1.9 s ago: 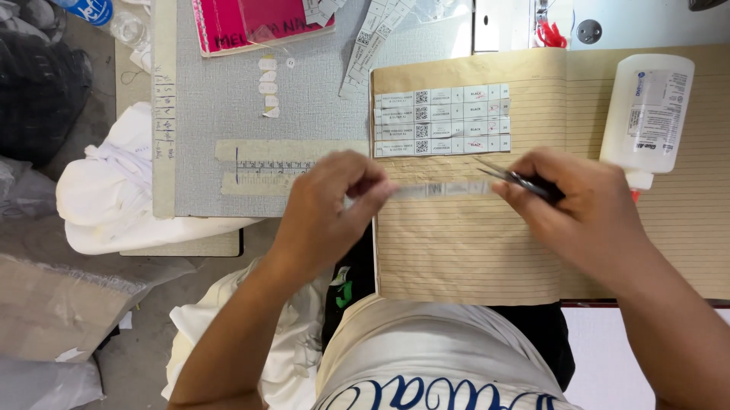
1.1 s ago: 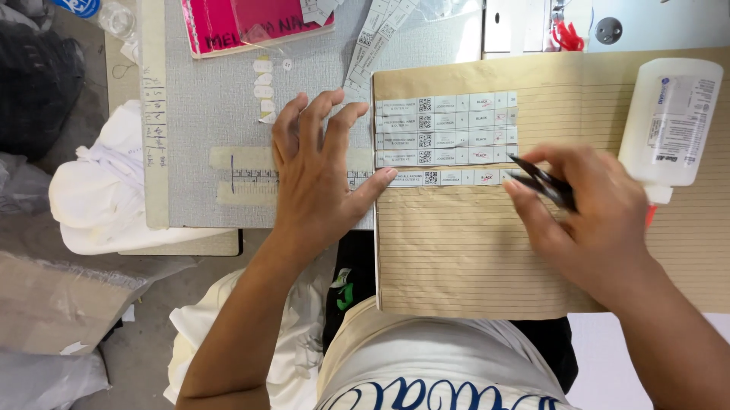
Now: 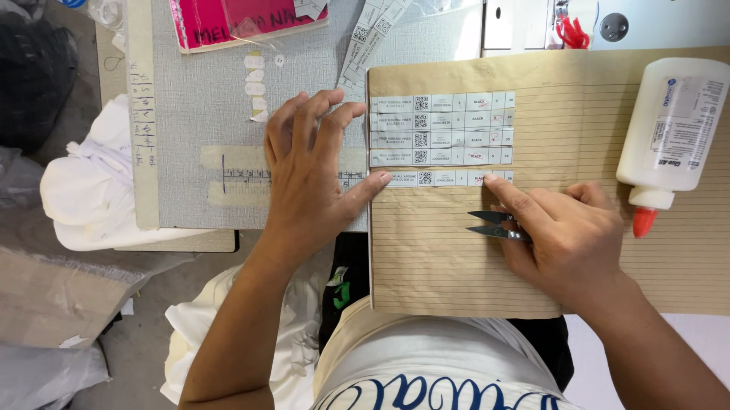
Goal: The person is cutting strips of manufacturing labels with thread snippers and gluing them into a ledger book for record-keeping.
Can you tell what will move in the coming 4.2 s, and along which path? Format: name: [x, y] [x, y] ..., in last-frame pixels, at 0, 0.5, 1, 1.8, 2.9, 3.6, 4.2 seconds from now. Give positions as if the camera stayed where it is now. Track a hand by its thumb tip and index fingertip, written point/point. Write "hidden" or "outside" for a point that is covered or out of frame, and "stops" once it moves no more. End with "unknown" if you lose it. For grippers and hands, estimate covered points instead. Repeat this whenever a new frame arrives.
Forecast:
black thread snippers: [504, 225] [501, 224] [500, 225] [500, 225] [501, 224] [507, 208] [484, 207]
left hand: [387, 181]/[357, 112] [385, 180]/[356, 116] [377, 169]/[353, 112] [380, 179]/[353, 117] [381, 179]/[356, 116] [367, 168]/[346, 115] [359, 164]/[347, 126]
right hand: [506, 216]/[491, 175] [502, 215]/[487, 174] [499, 213]/[486, 174] [501, 215]/[485, 174] [500, 217]/[486, 173] [507, 213]/[494, 166] [492, 198]/[485, 171]

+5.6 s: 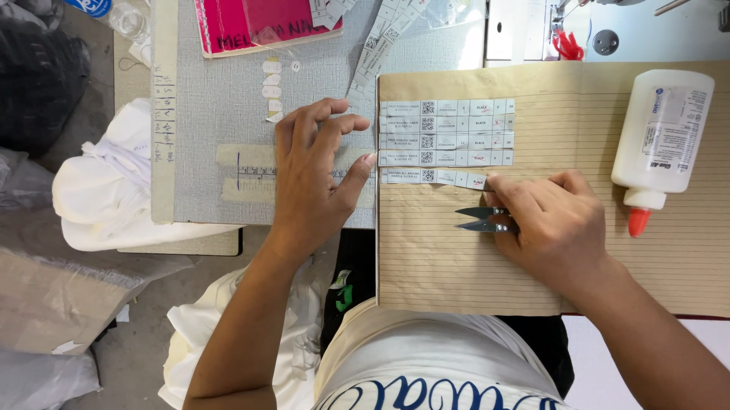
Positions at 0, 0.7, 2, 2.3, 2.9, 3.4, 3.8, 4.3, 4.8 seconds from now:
black thread snippers: [490, 220] [502, 203] [549, 275] [528, 196] [514, 193] stops
white QR label strip: [443, 178] [440, 179] [458, 227] [318, 136] [313, 134] [313, 137] [235, 88] [241, 22] [254, 5]
left hand: [370, 161]/[360, 130] [367, 160]/[358, 130] [412, 217]/[407, 211] [343, 101]/[339, 105] [342, 104]/[340, 109] [343, 104]/[339, 108] [290, 55]/[286, 59] outside outside
right hand: [492, 202]/[492, 180] [512, 203]/[502, 191] [540, 265]/[529, 229] [527, 195]/[521, 169] [516, 191]/[509, 168] [516, 187]/[510, 166] [518, 189]/[514, 167] [523, 194]/[518, 169] [523, 192]/[519, 171]

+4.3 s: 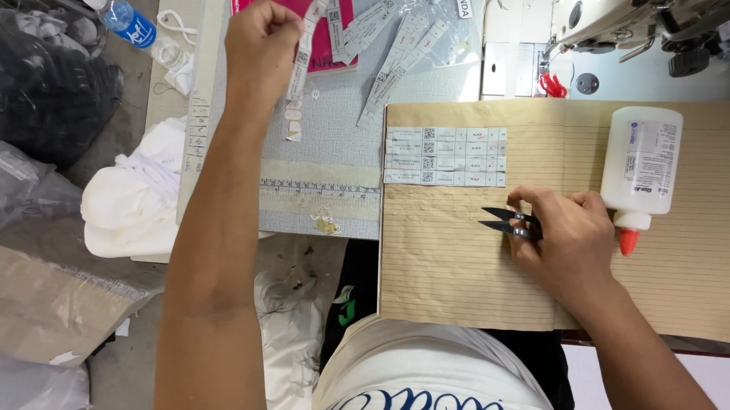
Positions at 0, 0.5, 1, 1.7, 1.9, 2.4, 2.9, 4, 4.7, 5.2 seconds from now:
black thread snippers: [514, 223] [514, 224] [516, 226] [515, 226] [514, 227] [542, 248] [499, 283] [486, 278] [477, 277] [467, 288]
white QR label strip: [303, 51] [314, 39] [312, 65] stops
white QR label strip: hidden hidden hidden [401, 79] [396, 73] [426, 121] [444, 161] [454, 193] [479, 229] [469, 237]
left hand: [295, 22]/[298, 25] [305, 42]/[303, 33] [316, 40]/[311, 38] [372, 90]/[370, 86] [368, 88]/[370, 82] [390, 145]/[406, 136] [412, 194]/[452, 167] [420, 221]/[454, 191] [440, 261]/[482, 230] [426, 277]/[471, 242]
right hand: [520, 223]/[516, 199] [521, 221]/[517, 201] [523, 224]/[518, 202] [520, 225]/[518, 201] [520, 225]/[517, 201] [527, 253]/[527, 217] [491, 296]/[484, 273] [487, 290]/[470, 280] [482, 290]/[467, 285] [469, 299]/[455, 290]

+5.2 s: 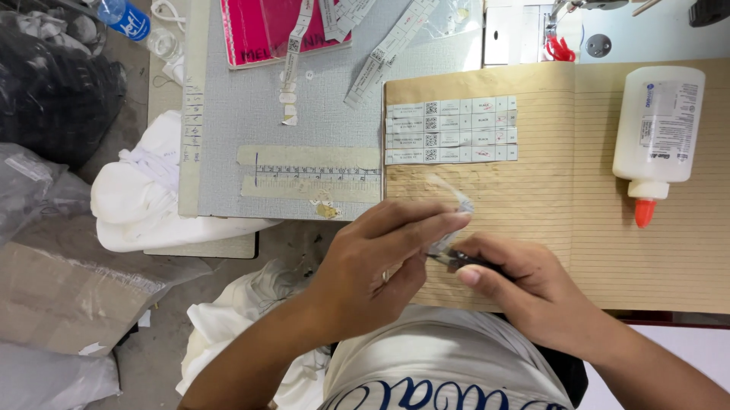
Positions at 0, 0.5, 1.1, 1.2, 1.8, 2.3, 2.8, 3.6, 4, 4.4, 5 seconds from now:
black thread snippers: [465, 263] [432, 296] [501, 241] [488, 258] [517, 221] [511, 228] [498, 229] [549, 196] [551, 200] [562, 189] [552, 145]
white QR label strip: [295, 41] [295, 41] [295, 41] [295, 41] [295, 41] [295, 41] [295, 41] [295, 41] [295, 41] [295, 41] [216, 12]
white QR label strip: [459, 210] [418, 240] [441, 253] [450, 263] [470, 232] [463, 241] [457, 242] outside [278, 1] outside outside
left hand: [418, 254]/[460, 215] [385, 293]/[412, 256] [398, 295]/[436, 259] [403, 304]/[446, 273] [384, 257]/[395, 243] [418, 253]/[423, 221] [418, 250]/[421, 243] [216, 13]/[219, 11] [248, 39]/[246, 41] [263, 4]/[252, 10] [298, 31]/[276, 14]
right hand: [467, 274]/[454, 266] [430, 304]/[419, 292] [485, 262]/[461, 232] [471, 264]/[448, 239] [488, 235]/[492, 238] [486, 244]/[481, 239] [480, 247]/[479, 246] [529, 188]/[528, 181] [530, 192]/[528, 185] [539, 188]/[532, 183] [528, 150]/[514, 146]

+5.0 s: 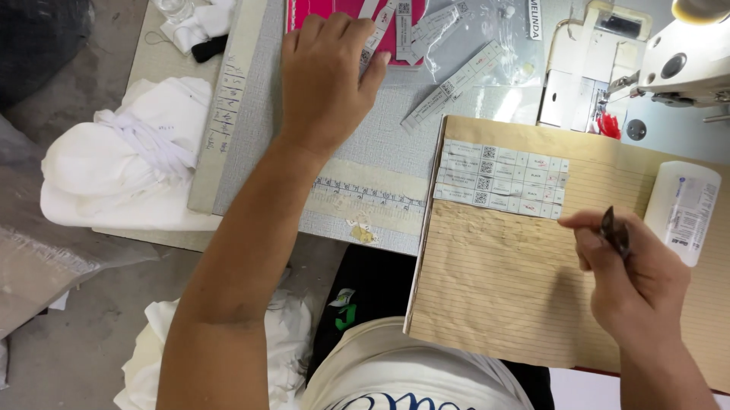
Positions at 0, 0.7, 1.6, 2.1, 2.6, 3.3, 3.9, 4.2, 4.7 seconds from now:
black thread snippers: [614, 232] [633, 205] [614, 212] [469, 109] [470, 116] [495, 105] [630, 196] [644, 267] [687, 311]
white QR label strip: [378, 32] hidden hidden hidden hidden [428, 140] stops
bundle of label strips: [453, 87] [453, 87] [453, 87] [458, 102] [453, 109] [479, 97] [537, 198] [549, 253] [453, 270]
white QR label strip: hidden hidden hidden hidden hidden hidden hidden [637, 312] [657, 342]
left hand: [386, 52]/[370, 28] [391, 74]/[402, 59] [428, 128]/[419, 105] [414, 90]/[408, 85] [420, 89]/[411, 85] [396, 45]/[398, 35] [574, 241]/[578, 153] [565, 242]/[567, 203] [513, 272]/[545, 256]
right hand: [588, 230]/[573, 222] [610, 203]/[597, 199] [589, 202]/[585, 195] [476, 118]/[464, 85] [466, 131]/[468, 94] [501, 121]/[497, 105] [580, 204]/[582, 197] [578, 275]/[585, 270] [614, 315]/[620, 304]

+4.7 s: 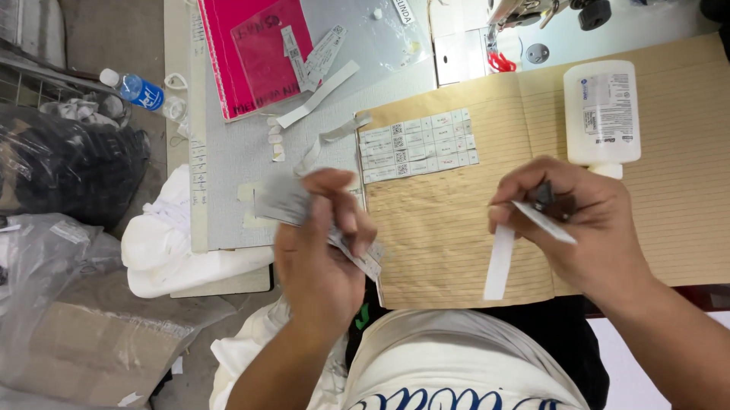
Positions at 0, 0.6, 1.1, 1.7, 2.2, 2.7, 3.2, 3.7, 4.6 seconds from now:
black thread snippers: [544, 197] [504, 196] [526, 210] [481, 258] [504, 259] [517, 271] [519, 271] [513, 265] [518, 257]
bundle of label strips: [319, 225] [442, 269] [410, 250] [408, 256] [415, 282] [292, 224] [315, 119] [449, 274] [441, 259]
white QR label strip: [508, 230] [484, 210] [465, 220] [447, 250] [454, 271] [376, 178] [320, 111] [300, 161] [300, 161]
left hand: [323, 206]/[358, 189] [445, 257]/[458, 218] [441, 245]/[445, 234] [437, 253]/[433, 249] [442, 276]/[438, 261] [320, 217]/[318, 202] [324, 123]/[321, 102] [458, 290]/[457, 213] [446, 277]/[461, 225]
right hand: [492, 224]/[489, 212] [474, 224]/[462, 214] [473, 230]/[476, 231] [490, 253]/[470, 270] [494, 263]/[481, 270] [483, 284]/[477, 276] [491, 280]/[487, 277] [488, 284]/[480, 239] [478, 266]/[475, 256]

